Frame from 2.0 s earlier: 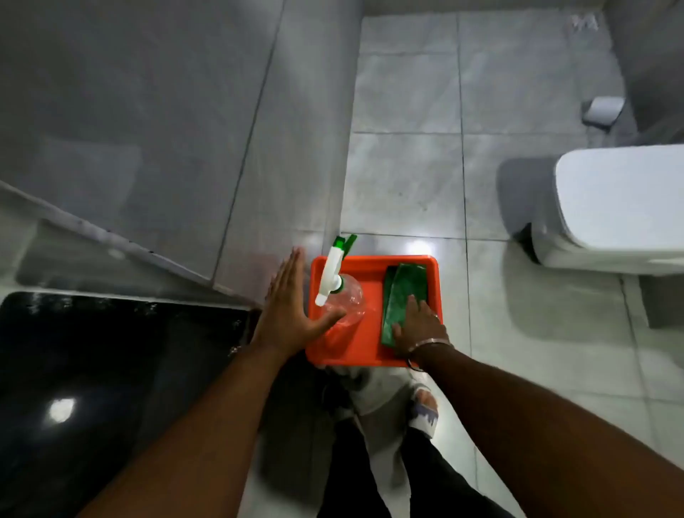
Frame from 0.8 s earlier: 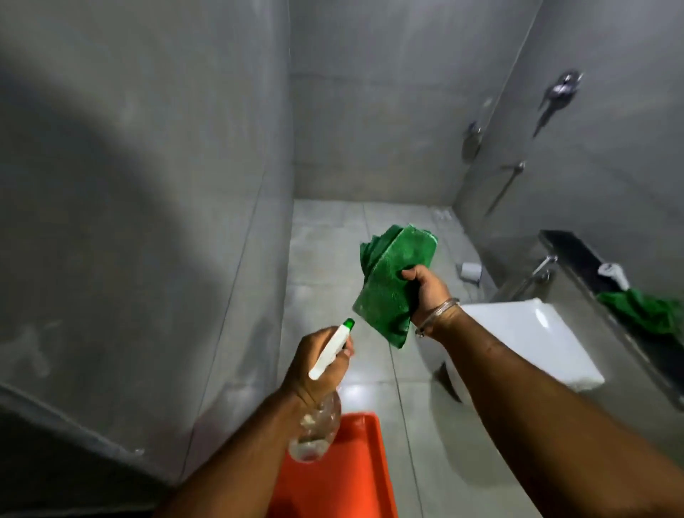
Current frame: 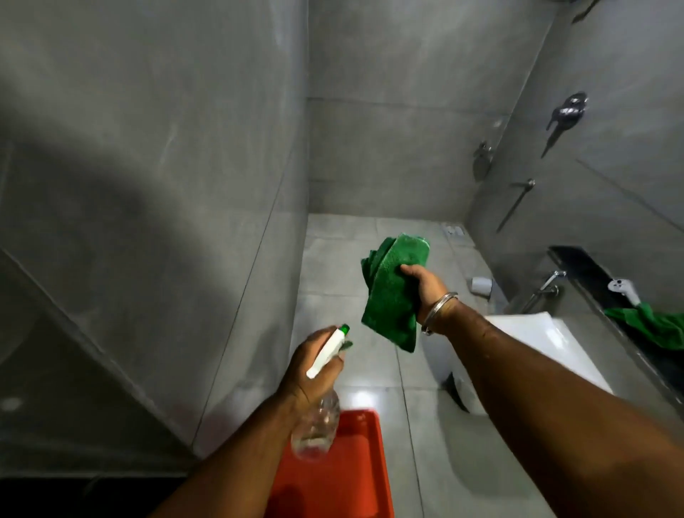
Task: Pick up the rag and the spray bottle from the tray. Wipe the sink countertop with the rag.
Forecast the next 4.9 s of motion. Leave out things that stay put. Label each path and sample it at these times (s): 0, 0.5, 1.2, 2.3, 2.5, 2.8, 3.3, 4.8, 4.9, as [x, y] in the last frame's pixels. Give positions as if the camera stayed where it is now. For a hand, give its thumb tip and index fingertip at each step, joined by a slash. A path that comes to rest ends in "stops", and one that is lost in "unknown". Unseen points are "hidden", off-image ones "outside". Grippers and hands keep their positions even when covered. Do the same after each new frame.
folded green rag: [393, 290] [372, 398] outside outside outside [16, 508] [154, 512] outside outside
clear spray bottle with white and green trigger: [318, 404] [304, 452] [298, 470] stops
left hand: [339, 357]/[343, 332] [315, 415]/[302, 387] outside outside outside outside outside outside outside
right hand: [398, 269]/[389, 274] [376, 379]/[362, 380] outside outside outside outside outside/[126, 517] outside outside

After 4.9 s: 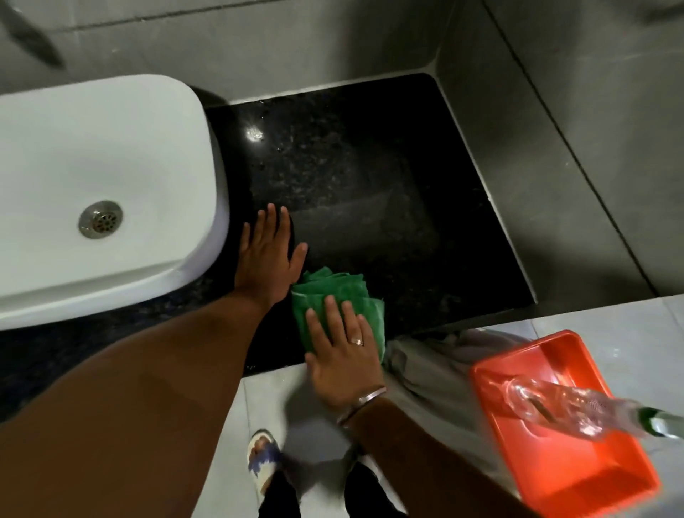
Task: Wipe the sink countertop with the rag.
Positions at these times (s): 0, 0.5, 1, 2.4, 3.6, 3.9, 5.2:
folded green rag: [338, 315] [362, 317] [87, 374] outside outside outside outside
left hand: [301, 246]/[281, 213] [261, 321]/[263, 286] outside outside outside outside outside
right hand: [306, 364]/[309, 317] [312, 360]/[335, 314] [5, 434]/[32, 370] outside outside outside outside

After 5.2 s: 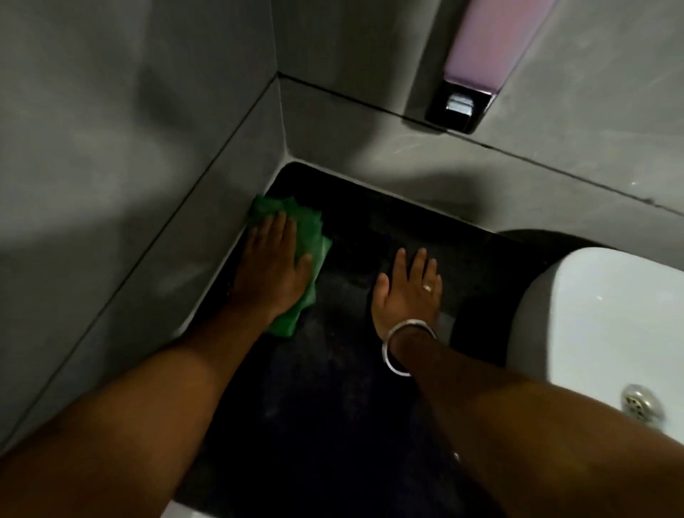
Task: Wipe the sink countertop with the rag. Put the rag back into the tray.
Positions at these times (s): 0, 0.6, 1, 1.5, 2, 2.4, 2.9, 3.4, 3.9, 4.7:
folded green rag: [289, 262] [253, 324] [224, 404] [174, 448] [386, 504] [222, 489] [272, 283] outside outside outside
left hand: [305, 258]/[287, 225] [269, 324]/[248, 285] [236, 391]/[186, 372] [192, 458]/[187, 398] outside/[391, 480] [238, 505]/[206, 460] [284, 285]/[264, 249] outside outside outside
right hand: [383, 280]/[403, 255] [381, 280]/[405, 254] [381, 280]/[406, 252] [380, 283]/[405, 255] [379, 279]/[403, 253] [381, 281]/[404, 254] [382, 281]/[407, 254] [432, 418]/[425, 384] outside/[386, 507] outside

